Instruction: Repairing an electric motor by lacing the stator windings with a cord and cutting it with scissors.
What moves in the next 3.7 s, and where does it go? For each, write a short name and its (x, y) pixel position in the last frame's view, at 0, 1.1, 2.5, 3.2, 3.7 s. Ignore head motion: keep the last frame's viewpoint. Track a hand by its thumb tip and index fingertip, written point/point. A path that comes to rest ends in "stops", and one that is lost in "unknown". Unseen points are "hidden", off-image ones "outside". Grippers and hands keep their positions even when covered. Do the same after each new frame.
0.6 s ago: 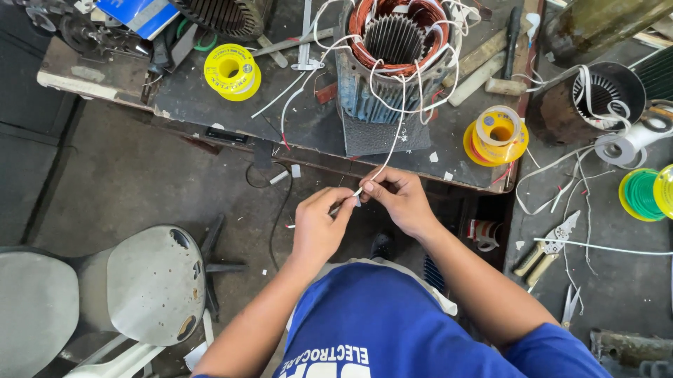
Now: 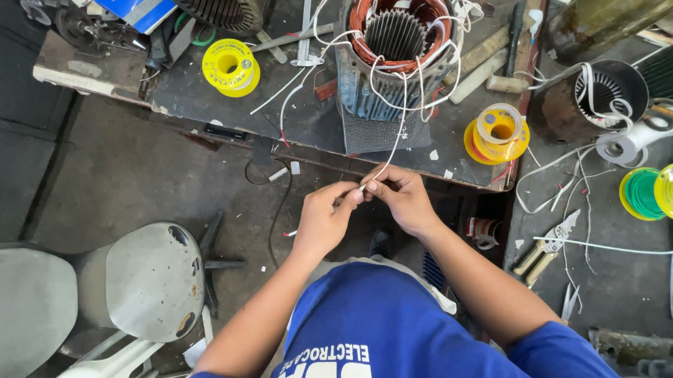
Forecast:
white sleeved stator lead wire: (381, 172) (385, 177) (416, 168) (393, 181) (403, 178)
left hand: (358, 192)/(361, 190) (307, 260)/(304, 269) (317, 267)/(299, 286) (328, 274)/(309, 285) (400, 201)/(418, 201)
right hand: (365, 182)/(364, 189) (380, 205)/(381, 197) (362, 237)/(387, 216) (389, 194)/(383, 197) (406, 242)/(394, 245)

